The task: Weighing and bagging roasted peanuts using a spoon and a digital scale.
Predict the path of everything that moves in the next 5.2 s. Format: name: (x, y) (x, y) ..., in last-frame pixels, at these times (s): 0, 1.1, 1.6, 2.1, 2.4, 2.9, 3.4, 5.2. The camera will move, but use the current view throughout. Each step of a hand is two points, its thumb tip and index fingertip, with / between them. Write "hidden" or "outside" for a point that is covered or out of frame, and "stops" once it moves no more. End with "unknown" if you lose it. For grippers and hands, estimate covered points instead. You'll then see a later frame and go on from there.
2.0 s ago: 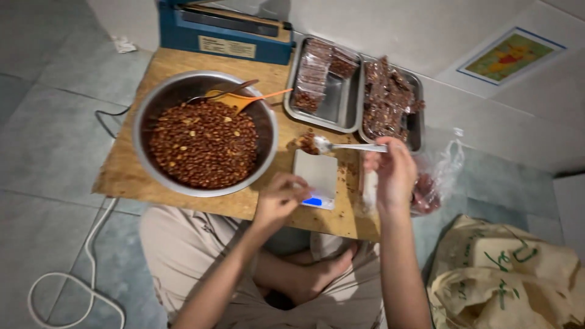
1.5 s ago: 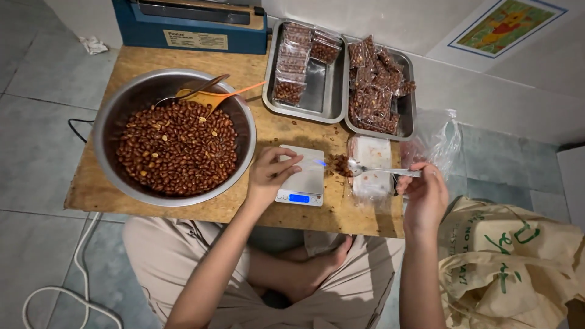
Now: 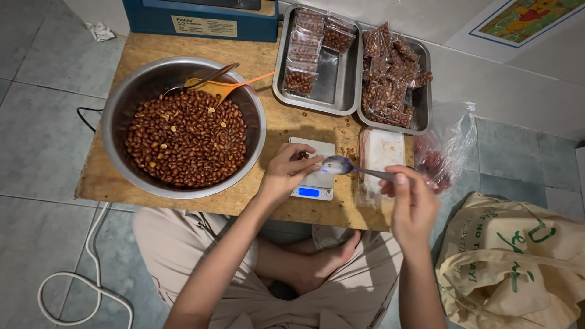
silver metal spoon: (358, 170) (242, 146) (239, 145) (270, 150) (365, 154) (378, 171) (369, 168) (231, 143)
small clear peanut bag: (313, 160) (301, 164) stops
left hand: (319, 166)/(321, 158) (264, 143)/(269, 146) (281, 141)/(286, 148) (288, 140)/(292, 136) (286, 148)/(293, 139) (288, 149)/(296, 140) (287, 150)/(296, 141) (294, 151)/(290, 157)
right hand: (401, 173)/(387, 167) (272, 134)/(262, 135) (282, 132)/(269, 133) (322, 137)/(309, 137) (420, 154)/(404, 147) (429, 169)/(414, 166) (417, 163)/(402, 160) (276, 122)/(262, 125)

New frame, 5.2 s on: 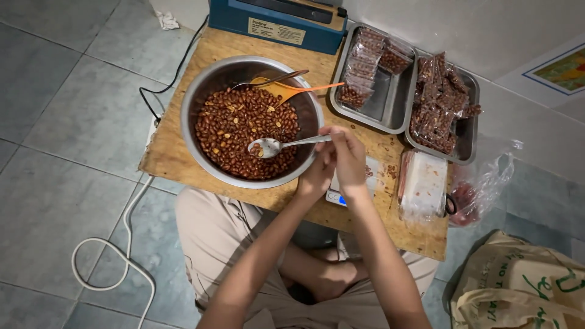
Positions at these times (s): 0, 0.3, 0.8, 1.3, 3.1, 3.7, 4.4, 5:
silver metal spoon: (290, 143) (310, 145) (443, 188) (414, 181) (294, 152) (305, 152) (426, 186) (421, 184)
left hand: (336, 160)/(332, 165) (337, 154)/(338, 150) (335, 159)/(343, 152) (335, 156)/(343, 149) (311, 148)/(318, 150) (339, 158)/(336, 154) (337, 157)/(345, 150) (337, 154)/(346, 149)
right hand: (335, 130)/(322, 131) (366, 134)/(351, 133) (502, 191)/(484, 187) (465, 180)/(446, 178) (327, 137)/(312, 141) (360, 139)/(343, 142) (483, 190)/(467, 189) (475, 190)/(456, 187)

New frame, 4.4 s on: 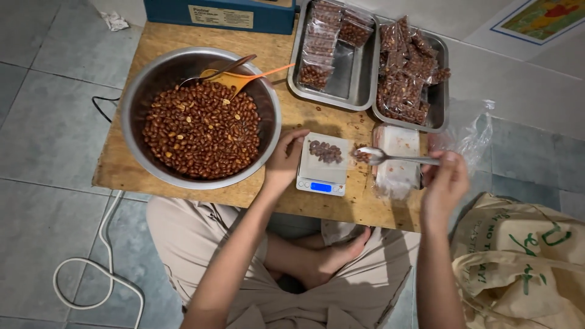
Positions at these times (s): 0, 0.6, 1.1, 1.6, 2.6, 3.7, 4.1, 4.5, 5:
silver metal spoon: (395, 158) (391, 157) (396, 159) (407, 153) (381, 156) (398, 157) (339, 120) (337, 118) (257, 147)
right hand: (451, 155)/(436, 156) (444, 155)/(425, 156) (449, 157)/(431, 157) (468, 159)/(448, 158) (438, 155)/(420, 155) (457, 159)/(440, 159) (405, 117)/(386, 115) (399, 111)/(376, 110) (293, 146)/(285, 135)

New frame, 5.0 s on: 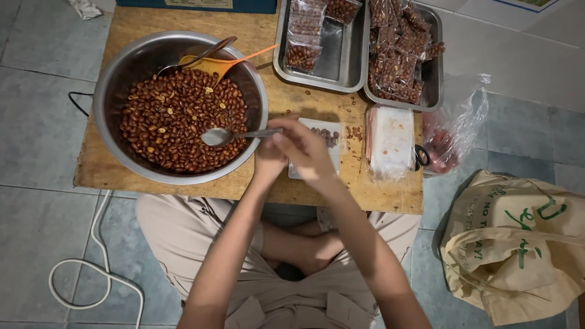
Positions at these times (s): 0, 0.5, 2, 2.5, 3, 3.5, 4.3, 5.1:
small clear peanut bag: (324, 138) (324, 138) (318, 137) (331, 114) (311, 138) (321, 130) (327, 126) (332, 112)
left hand: (293, 126)/(296, 124) (291, 123)/(298, 113) (289, 124)/(297, 115) (292, 126)/(297, 116) (323, 147)/(320, 127) (332, 140)/(329, 122) (327, 123)/(326, 116) (324, 125)/(318, 120)
right hand: (281, 133)/(272, 121) (355, 135)/(355, 133) (340, 126)/(344, 130) (337, 103)/(335, 98) (330, 116)/(335, 99) (330, 126)/(330, 124) (339, 121)/(336, 121) (341, 118)/(339, 121)

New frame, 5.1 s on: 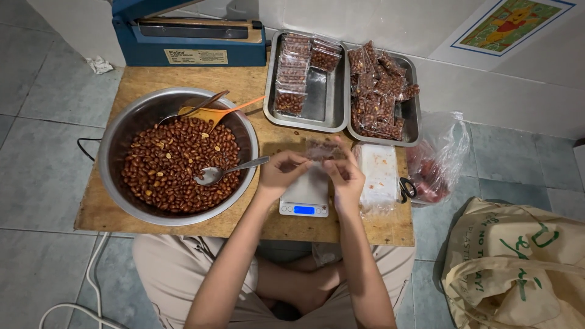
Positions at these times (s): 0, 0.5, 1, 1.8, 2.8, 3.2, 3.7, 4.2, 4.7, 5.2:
small clear peanut bag: (319, 153) (313, 156) (315, 155) (314, 159) (313, 159) (315, 162) (313, 161) (305, 158) (297, 109) (291, 107)
left hand: (312, 165)/(307, 161) (315, 165)/(308, 149) (314, 168)/(305, 148) (316, 170)/(314, 147) (310, 161)/(312, 153) (313, 167)/(309, 155) (317, 170)/(310, 151) (311, 158)/(306, 145) (301, 146)/(292, 125) (299, 146)/(296, 130)
right hand: (327, 158)/(326, 161) (325, 160)/(333, 154) (319, 162)/(322, 166) (321, 162)/(321, 165) (319, 163)/(333, 156) (316, 167)/(321, 157) (319, 163)/(325, 153) (308, 161)/(314, 159) (301, 113)/(308, 105) (311, 111)/(329, 99)

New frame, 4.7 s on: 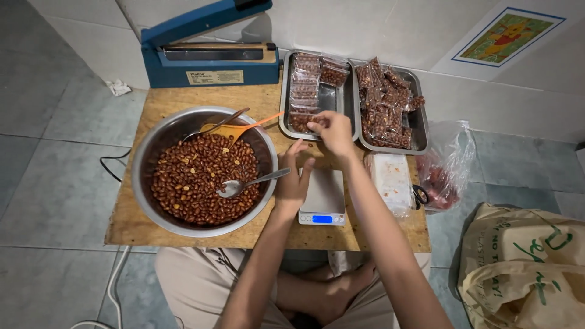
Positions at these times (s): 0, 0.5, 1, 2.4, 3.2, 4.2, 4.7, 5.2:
empty clear plastic bag: hidden hidden hidden (395, 221) (398, 225) (393, 233) (381, 230) (383, 224)
empty clear plastic bag: hidden hidden hidden hidden hidden (402, 215) (417, 268) (417, 268)
left hand: (314, 159)/(303, 139) (311, 159)/(307, 144) (354, 191)/(350, 183) (386, 218)/(392, 205) (405, 232)/(402, 230) (344, 201)/(337, 205) (368, 238)/(365, 234) (376, 236)/(371, 231)
right hand: (310, 127)/(316, 119) (319, 125)/(337, 113) (407, 229)/(414, 226) (403, 231)/(410, 223) (398, 233)/(402, 224) (406, 241)/(417, 238) (402, 219)/(416, 229) (397, 234)/(408, 235)

